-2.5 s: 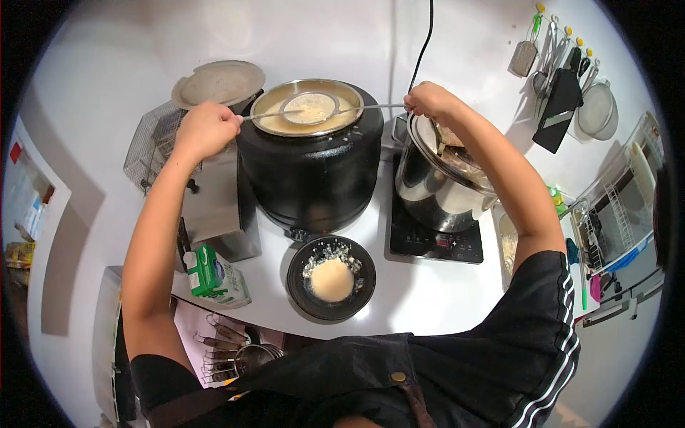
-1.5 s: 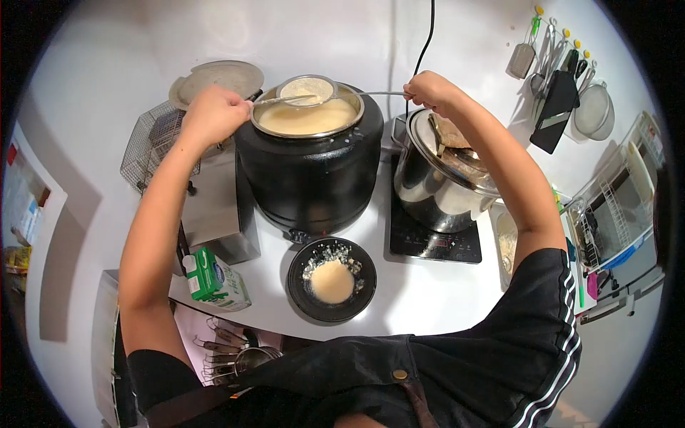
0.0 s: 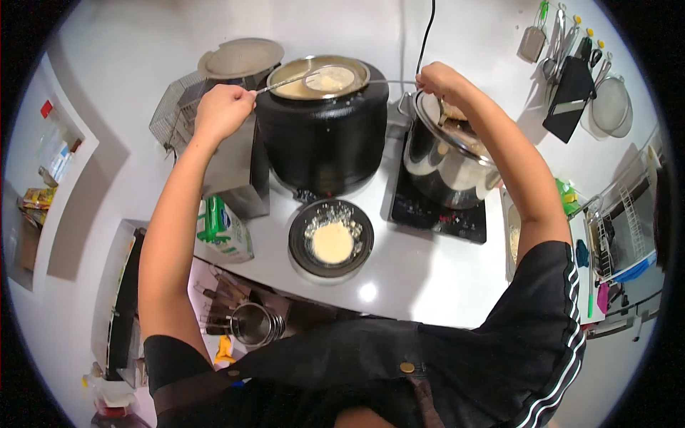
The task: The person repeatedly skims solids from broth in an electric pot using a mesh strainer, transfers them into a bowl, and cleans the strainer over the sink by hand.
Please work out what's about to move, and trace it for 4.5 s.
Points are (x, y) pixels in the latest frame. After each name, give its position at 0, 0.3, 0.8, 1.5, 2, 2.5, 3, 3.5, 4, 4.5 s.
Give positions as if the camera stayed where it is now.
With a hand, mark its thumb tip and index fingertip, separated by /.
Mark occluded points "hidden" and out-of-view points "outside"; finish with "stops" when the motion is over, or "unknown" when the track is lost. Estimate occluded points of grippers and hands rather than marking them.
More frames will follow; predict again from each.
long-handled mesh strainer: (332, 78) (325, 70) (330, 231) (567, 249) (555, 251) (553, 248) (564, 250) (557, 256) (554, 256) (570, 250)
thin twisted metal rod: (285, 81) (281, 87) (297, 238) (531, 242) (535, 250) stops
left hand: (252, 92)/(244, 108) (246, 109)/(246, 124) (265, 269)/(270, 275) (517, 249)/(514, 247) (528, 252)/(525, 251) stops
right hand: (417, 78)/(419, 87) (432, 89)/(435, 103) (406, 267)/(404, 276) (564, 289)/(563, 293) (562, 279)/(563, 270) (564, 279)/(562, 272) (570, 281)/(569, 275) (569, 281)/(568, 276) (567, 283)/(566, 277) (573, 279)/(572, 273)

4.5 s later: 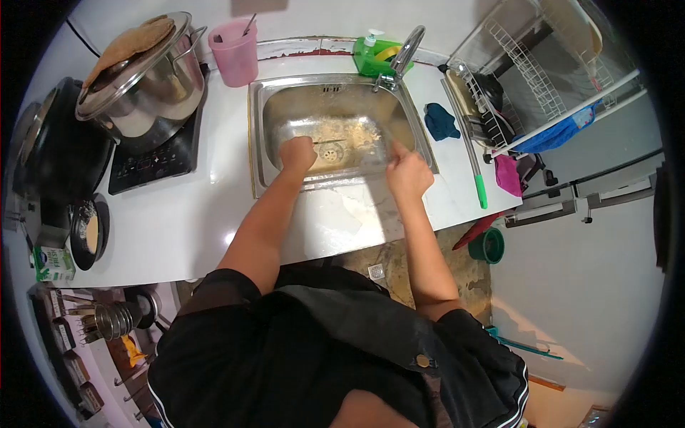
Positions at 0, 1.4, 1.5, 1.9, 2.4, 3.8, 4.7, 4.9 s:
long-handled mesh strainer: (369, 120) (360, 121) (348, 132) (344, 141) (370, 98) hidden (30, 135) (30, 136)
thin twisted metal rod: (330, 141) (329, 137) (330, 138) (329, 145) (326, 142) (66, 289) (53, 250) (56, 250)
left hand: (308, 149)/(309, 148) (310, 151)/(310, 147) (311, 150)/(309, 147) (310, 148)/(307, 147) (300, 149)/(299, 147) (76, 324)/(82, 326) (54, 285)/(61, 288) (58, 287)/(64, 289)
right hand: (395, 164)/(392, 153) (399, 159)/(399, 148) (390, 167)/(386, 158) (392, 160)/(389, 156) (417, 156)/(414, 149) unknown

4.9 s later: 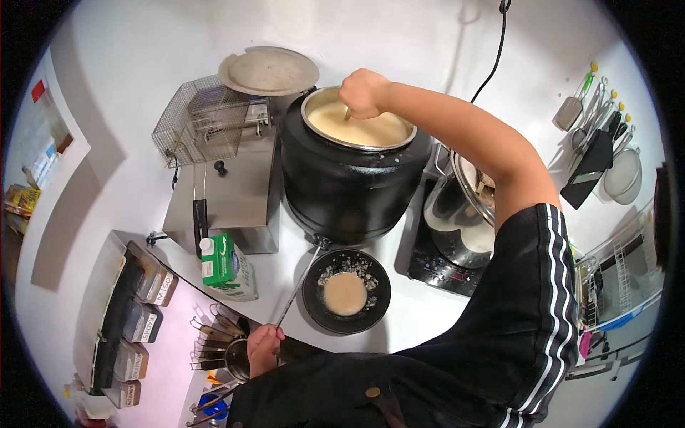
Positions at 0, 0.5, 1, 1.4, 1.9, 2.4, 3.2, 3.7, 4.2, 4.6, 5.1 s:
long-handled mesh strainer: (347, 114) (363, 128) (386, 120) (342, 125) (339, 111) (356, 112) (367, 116) (367, 112) (370, 118) (369, 116) (370, 109)
left hand: (271, 329)/(281, 336) (275, 331)/(285, 339) (271, 331)/(282, 339) (275, 325)/(285, 334) (272, 324)/(283, 334) (272, 323)/(282, 332) (270, 316)/(280, 325) stops
right hand: (356, 113)/(361, 103) (368, 116)/(371, 113) (417, 104)/(421, 104) (428, 111)/(432, 117) (432, 107)/(435, 113) (448, 111)/(451, 118) (461, 117)/(462, 125) (461, 117)/(462, 125) (467, 119)/(468, 127) stops

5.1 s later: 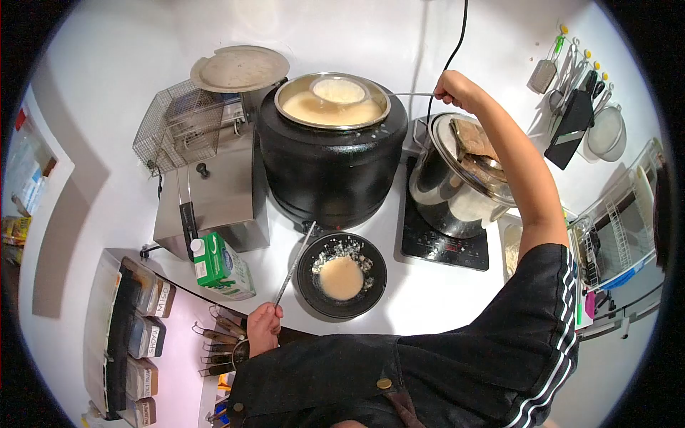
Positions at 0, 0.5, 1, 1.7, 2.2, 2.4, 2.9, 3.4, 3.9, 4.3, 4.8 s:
long-handled mesh strainer: (341, 91) (343, 94) (345, 92) (351, 87) (349, 92) (349, 86) (358, 93) (359, 100) (504, 108) (591, 235) (548, 273)
thin twisted metal rod: (294, 265) (296, 263) (297, 263) (294, 274) (302, 293) (307, 308) (298, 362) (304, 386) (422, 330) (542, 269) (531, 273)
left hand: (269, 305)/(279, 314) (270, 302)/(280, 312) (270, 303)/(280, 312) (271, 317)/(281, 325) (284, 337)/(296, 345) (293, 353)/(305, 358) (285, 401)/(296, 405) (293, 422)/(303, 426) (401, 375)/(407, 374) (527, 284)/(524, 286) (527, 274)/(523, 273)
right hand: (439, 89)/(440, 96) (441, 89)/(442, 96) (442, 88)/(445, 96) (450, 101)/(453, 109) (446, 96)/(447, 104) (447, 96)/(447, 103) (454, 106)/(454, 113) (440, 106)/(440, 117) (549, 173)/(549, 181) (589, 282)/(588, 283) (554, 300)/(556, 298)

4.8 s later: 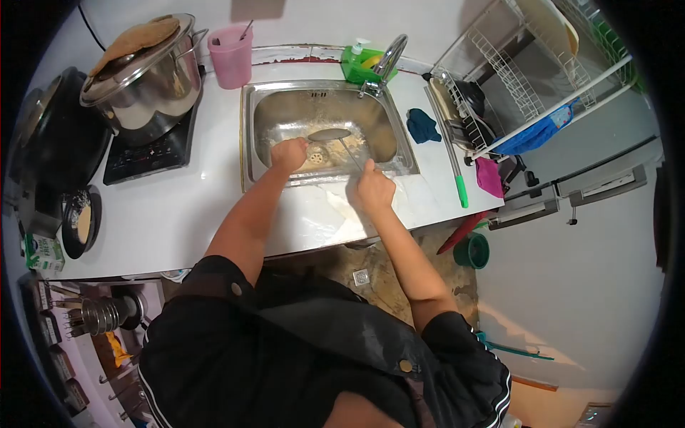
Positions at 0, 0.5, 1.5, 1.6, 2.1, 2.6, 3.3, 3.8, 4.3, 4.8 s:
long-handled mesh strainer: (330, 135) (332, 127) (326, 100) (327, 100) (331, 99) (326, 108) (321, 126) (328, 129) (335, 131) (342, 124)
thin twisted metal rod: (317, 143) (317, 135) (310, 120) (311, 120) (311, 119) (308, 125) (311, 134) (313, 135) stops
left hand: (305, 146)/(303, 146) (306, 140)/(304, 145) (300, 131)/(297, 135) (300, 131)/(297, 135) (299, 132)/(297, 133) (298, 133)/(296, 137) (298, 143)/(299, 141) (300, 145)/(297, 147) stops
right hand: (363, 174)/(368, 170) (365, 162)/(368, 159) (346, 157)/(363, 169) (349, 157)/(362, 167) (356, 152)/(366, 147) (357, 157)/(355, 142) (356, 155)/(351, 145) (365, 162)/(360, 151) (360, 158)/(357, 147) (362, 157)/(360, 145)

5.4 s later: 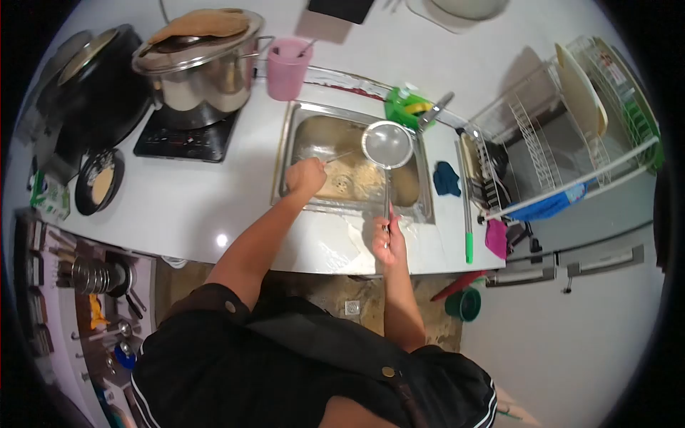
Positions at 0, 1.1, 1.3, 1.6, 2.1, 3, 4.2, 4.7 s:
long-handled mesh strainer: (387, 146) (55, 66) (57, 65) (66, 59) (81, 59) (90, 61) (79, 64) (76, 63)
thin twisted metal rod: (337, 157) (67, 192) (71, 188) (74, 180) (71, 168) stops
left hand: (320, 165)/(317, 169) (60, 222)/(65, 225) (62, 222)/(67, 227) (61, 215)/(65, 220) (58, 193)/(60, 200) (59, 200)/(63, 206) stops
right hand: (395, 216)/(390, 202) (78, 35)/(77, 34) unknown

